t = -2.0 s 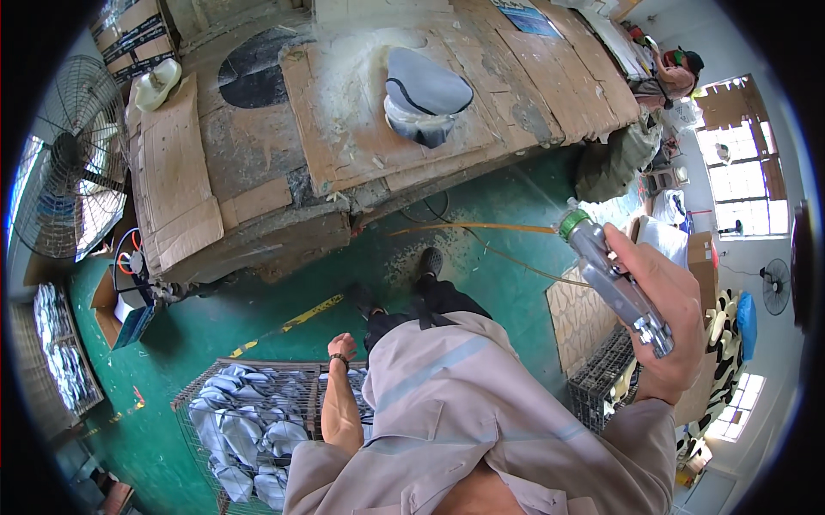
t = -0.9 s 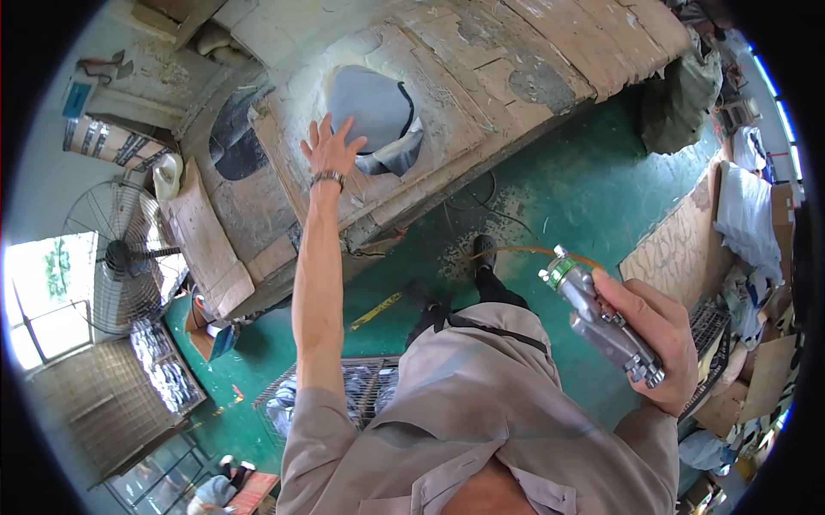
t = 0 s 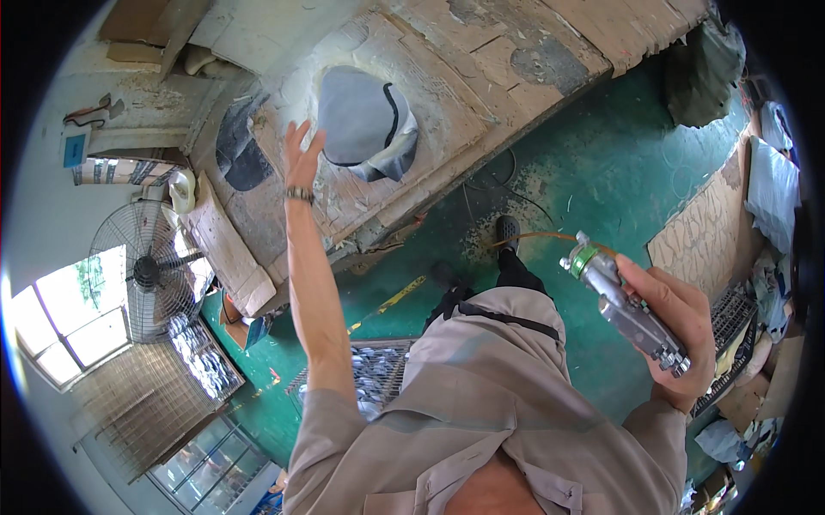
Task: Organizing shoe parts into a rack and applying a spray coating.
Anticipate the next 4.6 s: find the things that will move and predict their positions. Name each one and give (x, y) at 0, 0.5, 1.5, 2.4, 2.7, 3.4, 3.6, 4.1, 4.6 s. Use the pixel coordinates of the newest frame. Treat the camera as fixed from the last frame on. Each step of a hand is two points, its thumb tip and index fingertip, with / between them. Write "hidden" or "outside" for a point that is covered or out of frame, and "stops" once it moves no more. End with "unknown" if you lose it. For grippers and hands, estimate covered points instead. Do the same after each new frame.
metal spray gun with green collar: (625, 306) (634, 205) (570, 250) (661, 234) (686, 244) (642, 280) (631, 259) (631, 202) (619, 216)
gray fabric shoe upper with black trim: (356, 115) (356, 115) (356, 115) (356, 115) (351, 115) (352, 115) (350, 113) (334, 68) outside
left hand: (322, 133)/(309, 122) (378, 294)/(373, 290) (404, 293)/(404, 293) (334, 169)/(319, 157) (335, 153)/(330, 147) (331, 149)/(326, 143) (331, 151)/(327, 145) (284, 71)/(278, 69) (403, 7)/(393, 6)
right hand: (630, 335)/(630, 256) (631, 245)/(618, 159) (579, 311)/(549, 206) (686, 261)/(656, 180) (697, 279)/(679, 192) (652, 297)/(624, 216) (648, 288)/(610, 195) (648, 246)/(615, 145) (625, 252)/(620, 169)

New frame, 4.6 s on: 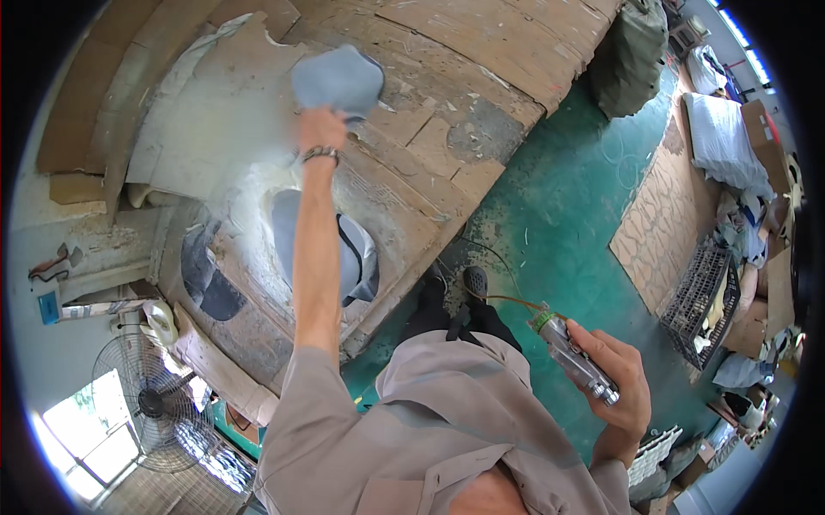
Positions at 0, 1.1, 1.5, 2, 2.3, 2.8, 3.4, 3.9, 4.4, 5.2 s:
metal spray gun with green collar: (574, 357) (609, 397) (504, 467) (432, 512) outside outside outside outside (611, 439) (569, 449)
gray fabric shoe upper with black trim: (338, 81) (352, 106) stops
left hand: (331, 115)/(320, 115) (335, 286)/(310, 272) (335, 304)/(297, 293) (390, 381)/(387, 374) (399, 392)/(399, 388) (396, 382)/(398, 378) (406, 396)/(408, 392) (404, 388)/(406, 386) (426, 392)/(425, 388) (417, 367)/(416, 363)
right hand: (581, 376)/(573, 322) (607, 419)/(603, 367) (506, 483)/(508, 440) outside/(424, 497) outside outside outside outside (615, 448)/(610, 423) (577, 457)/(552, 428)

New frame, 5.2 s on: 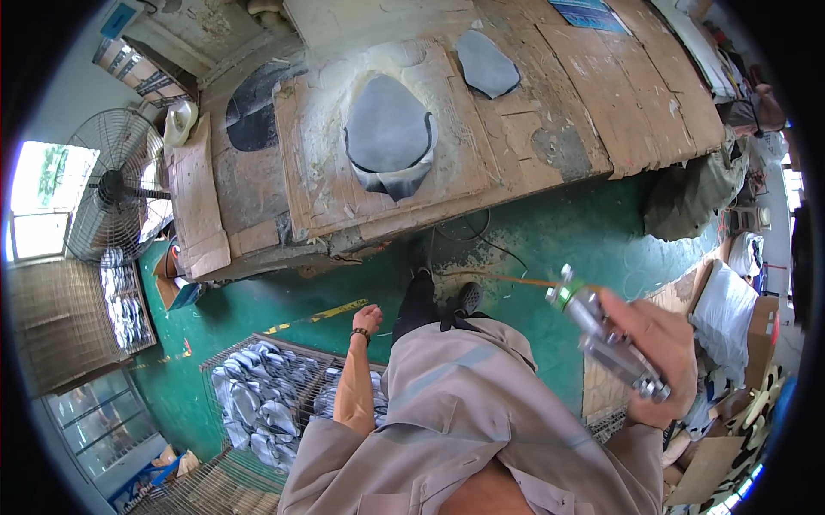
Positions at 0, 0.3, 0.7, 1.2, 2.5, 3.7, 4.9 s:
metal spray gun with green collar: (610, 339) (620, 301) (621, 326) (653, 348) (658, 248) (652, 328) (463, 369)
gray fabric shoe upper with black trim: (388, 125) (388, 125) (388, 125) (388, 125) outside (532, 70) (532, 70)
left hand: (379, 309)/(378, 307) (382, 318)/(383, 317) (380, 296)/(376, 291) (359, 160)/(354, 141) outside (415, 151)/(384, 120) (353, 317)/(353, 317)
right hand: (605, 366)/(610, 288) (614, 328)/(624, 254) (619, 352)/(626, 284) (660, 368)/(660, 309) (654, 266)/(665, 216) (641, 352)/(658, 293) (450, 403)/(472, 327)

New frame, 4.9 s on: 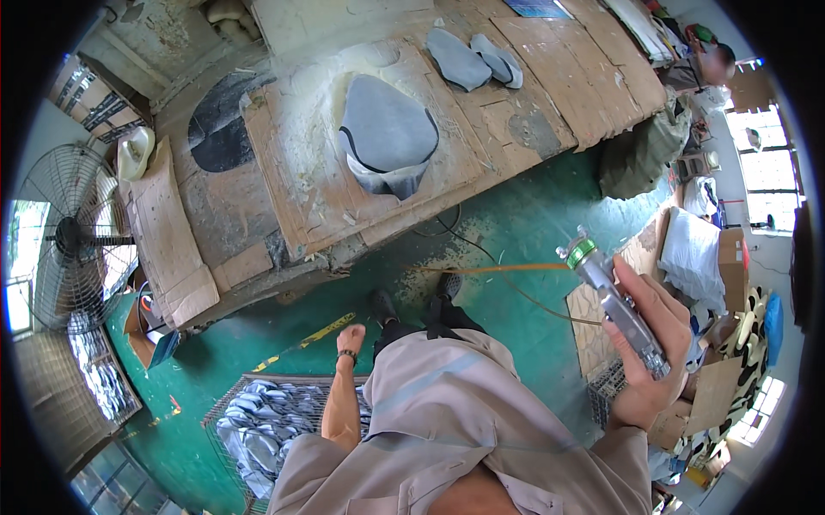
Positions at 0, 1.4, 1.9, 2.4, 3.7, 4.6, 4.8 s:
metal spray gun with green collar: (615, 305) (530, 431) (628, 356) (666, 295) (644, 253) (643, 205) (643, 210)
gray fabric shoe upper with black trim: (388, 124) (388, 124) (388, 124) (388, 124) (388, 124) (522, 12) (557, 16)
left hand: (363, 327)/(361, 327) (355, 339)/(356, 341) (372, 331)/(372, 332) (392, 354)/(392, 355) (377, 163)/(373, 142) outside (562, 12)/(564, 6)
right hand: (609, 337)/(615, 271) (534, 439)/(538, 402) (621, 369)/(627, 332) (664, 307)/(668, 269) (649, 269)/(639, 228) (643, 223)/(643, 184) (646, 230)/(646, 192)

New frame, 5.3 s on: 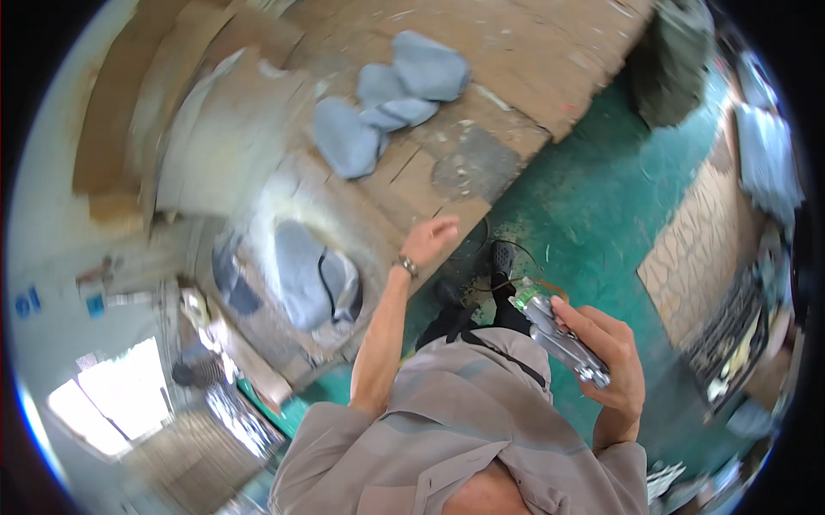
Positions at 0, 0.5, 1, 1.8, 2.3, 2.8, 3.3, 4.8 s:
metal spray gun with green collar: (561, 339) (493, 392) (394, 450) (313, 502) (285, 499) (301, 513) outside (403, 495)
left hand: (454, 231)/(455, 222) (428, 374)/(429, 372) (407, 364)/(409, 360) (389, 381)/(392, 378) (394, 373)/(397, 370) (400, 381)/(403, 378) (403, 383)/(405, 380) (410, 373)/(412, 369)
right hand: (568, 356)/(557, 300) (506, 429)/(484, 352) (399, 461)/(383, 419) (319, 508)/(300, 489) (291, 506)/(269, 489) outside/(283, 502) outside (413, 508)/(391, 479)

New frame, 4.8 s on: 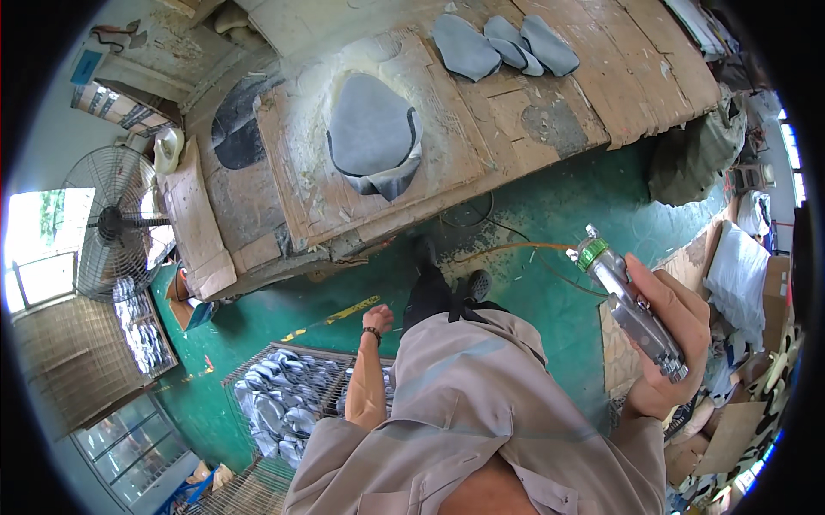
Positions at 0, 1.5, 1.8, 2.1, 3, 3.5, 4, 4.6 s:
metal spray gun with green collar: (630, 306) (647, 343) (662, 347) (661, 358) (652, 274) (646, 299) (644, 321) (657, 345)
gray fabric shoe upper with black trim: (370, 125) (370, 125) (370, 125) (369, 123) (398, 47) (565, 23) (581, 110) (579, 112)
left hand: (386, 307)/(388, 304) (346, 178)/(333, 163) (345, 164)/(335, 151) (338, 144)/(328, 140) (373, 17)/(364, 11) outside (576, 120)/(567, 110) (515, 186)/(518, 182)
right hand: (633, 336)/(633, 264) (625, 364)/(646, 306) (654, 359)/(673, 303) (657, 365)/(672, 314) (648, 301)/(653, 231) (639, 329)/(657, 267) (633, 352)/(658, 296) (649, 362)/(666, 311)

